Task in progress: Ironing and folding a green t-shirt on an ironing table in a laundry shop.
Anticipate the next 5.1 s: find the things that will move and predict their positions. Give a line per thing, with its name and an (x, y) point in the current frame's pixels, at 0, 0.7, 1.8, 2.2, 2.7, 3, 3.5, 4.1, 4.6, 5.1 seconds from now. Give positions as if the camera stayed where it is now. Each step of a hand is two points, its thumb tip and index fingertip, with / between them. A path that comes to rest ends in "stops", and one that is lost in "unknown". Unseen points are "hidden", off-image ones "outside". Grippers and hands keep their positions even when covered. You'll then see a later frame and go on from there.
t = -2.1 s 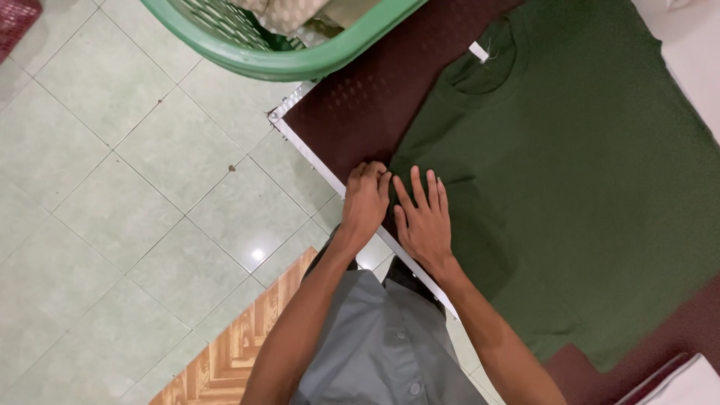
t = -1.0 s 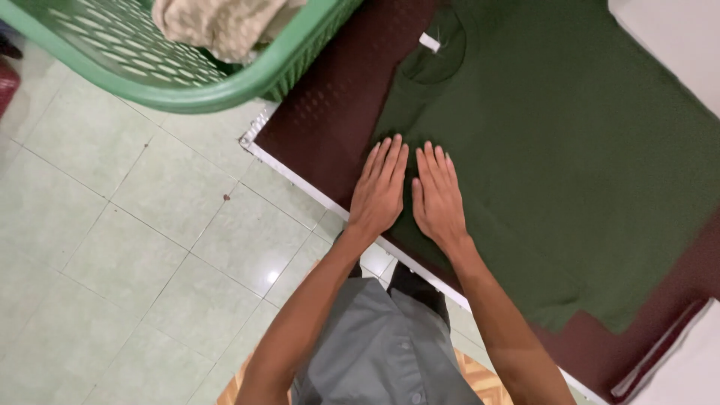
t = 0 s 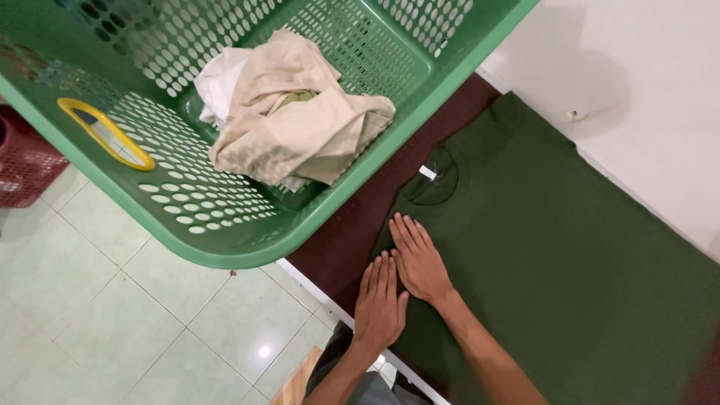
left hand: (406, 292)/(390, 259) (410, 299)/(403, 265) (386, 296)/(384, 266) (394, 315)/(396, 285) (424, 335)/(428, 305) (444, 339)/(451, 312) (502, 377)/(510, 344) outside/(550, 371) outside/(578, 400) outside
right hand: (393, 252)/(394, 221) (375, 249)/(395, 218) (380, 289)/(397, 259) (398, 312)/(424, 284) (429, 338)/(454, 313) (453, 343)/(470, 319) (501, 381)/(529, 363) outside outside outside

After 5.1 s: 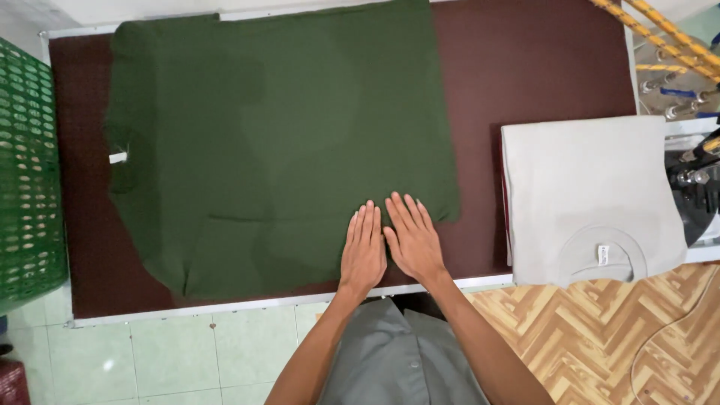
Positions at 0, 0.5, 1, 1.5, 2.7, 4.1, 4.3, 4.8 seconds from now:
black steam iron with wooden handle: (698, 194) (698, 194) (698, 194) (698, 194) (682, 221) (700, 139) (634, 120) (522, 80)
left hand: (380, 236)/(377, 208) (402, 233)/(397, 204) (423, 231)/(415, 200) (455, 216)/(445, 180) (502, 259)/(498, 224) (431, 225)/(418, 196) (407, 218)/(392, 191) (341, 218)/(325, 194)
right hand: (385, 229)/(388, 200) (408, 233)/(412, 205) (439, 236)/(451, 206) (466, 217)/(485, 181) (541, 230)/(537, 226) (496, 176)/(502, 191) (478, 163)/(482, 178) (436, 140)/(441, 154)

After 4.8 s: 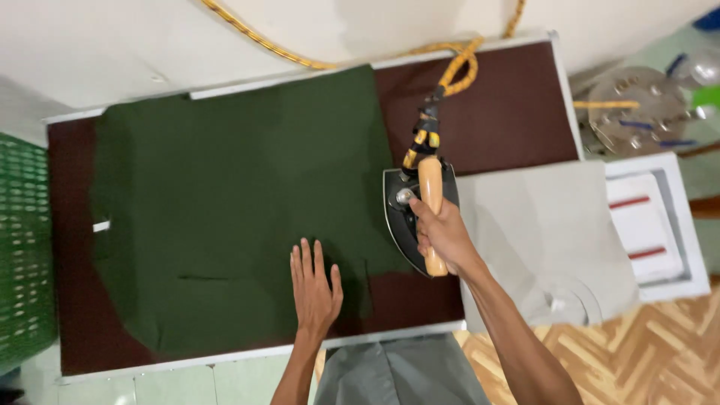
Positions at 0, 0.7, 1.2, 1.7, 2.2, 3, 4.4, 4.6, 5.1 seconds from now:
black steam iron with wooden handle: (422, 213) (381, 201) (340, 204) (272, 229) (226, 245) (179, 235) (243, 266) (218, 273) (167, 264)
left hand: (334, 266)/(319, 243) (323, 277)/(303, 255) (312, 283)/(291, 261) (287, 296)/(268, 277) (263, 311)/(244, 292) (266, 311)/(236, 302) (261, 317)/(234, 308) (256, 323)/(229, 313) (251, 331)/(226, 319)
right hand: (413, 200)/(419, 212) (382, 197)/(388, 210) (346, 201)/(357, 214) (297, 219)/(307, 232) (260, 230)/(271, 242) (221, 215)/(231, 230) (276, 240)/(289, 250) (254, 242)/(268, 252) (217, 231)/(230, 249)

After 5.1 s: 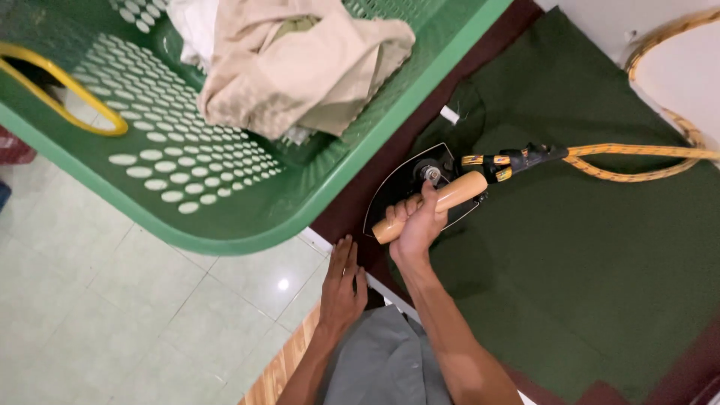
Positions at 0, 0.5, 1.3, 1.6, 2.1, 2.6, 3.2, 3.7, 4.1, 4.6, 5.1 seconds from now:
black steam iron with wooden handle: (425, 195) (458, 199) (500, 249) (514, 262) (530, 271) (555, 279) (574, 282) (601, 293) (619, 268) (587, 197) (568, 146)
left hand: (361, 266)/(356, 240) (372, 258)/(372, 235) (424, 238)/(434, 226) (419, 233)/(424, 225) (456, 234)/(463, 213) (468, 225)/(468, 196) (466, 208)/(463, 170) (460, 196)/(459, 162) (457, 198)/(459, 163) (449, 185)/(450, 153) (459, 192)/(462, 166)
right hand: (431, 180)/(428, 204) (463, 187)/(462, 209) (491, 240)/(487, 259) (506, 253)/(502, 271) (522, 261)/(518, 277) (552, 269)/(545, 283) (570, 272)/(562, 285) (602, 286)/(595, 298) (617, 258)/(612, 272) (585, 183)/(581, 201) (567, 130)/(561, 145)

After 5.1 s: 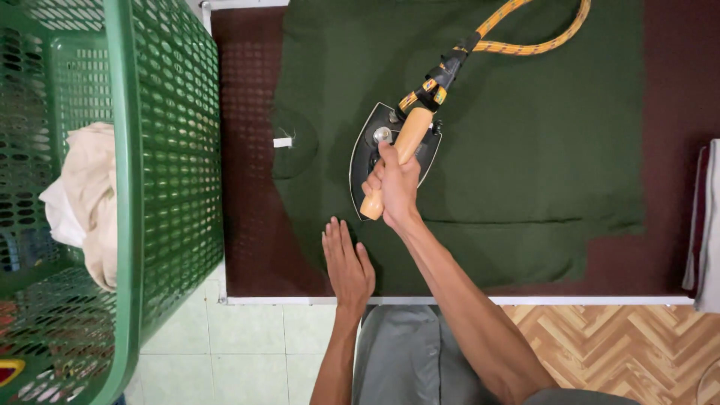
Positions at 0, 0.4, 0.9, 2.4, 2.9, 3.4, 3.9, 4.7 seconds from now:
black steam iron with wooden handle: (394, 154) (410, 158) (443, 176) (505, 181) (449, 141) (423, 113) (463, 111) (481, 120)
left hand: (359, 243)/(345, 221) (368, 233)/(347, 210) (385, 228)/(365, 206) (398, 209)/(375, 183) (391, 200)/(373, 177) (385, 198)/(366, 175) (388, 194)/(366, 169) (400, 189)/(380, 161)
right hand: (382, 144)/(388, 158) (398, 150)/(403, 164) (432, 168)/(437, 181) (490, 173)/(496, 188) (437, 129)/(442, 144) (409, 99)/(411, 112) (454, 99)/(455, 112) (471, 110)/(475, 123)

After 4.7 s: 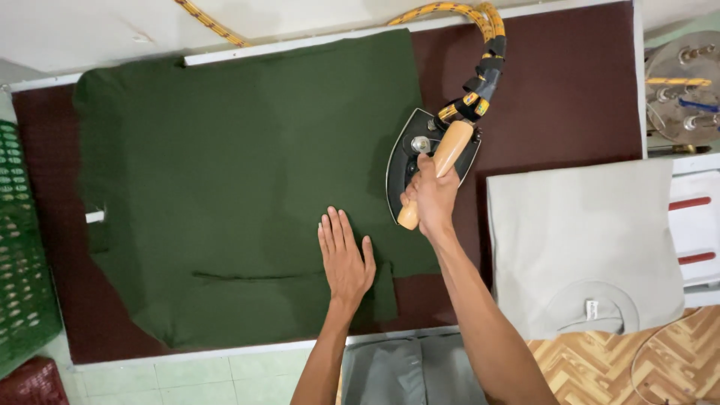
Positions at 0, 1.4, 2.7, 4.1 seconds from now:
black steam iron with wooden handle: (432, 164) (470, 193) (553, 230) (577, 250)
left hand: (367, 237)/(342, 212) (371, 236)/(349, 210) (495, 299)/(490, 262) (466, 283)/(457, 249)
right hand: (421, 156)/(427, 167) (461, 190)/(467, 207) (548, 242)/(555, 253) (486, 265)/(499, 225)

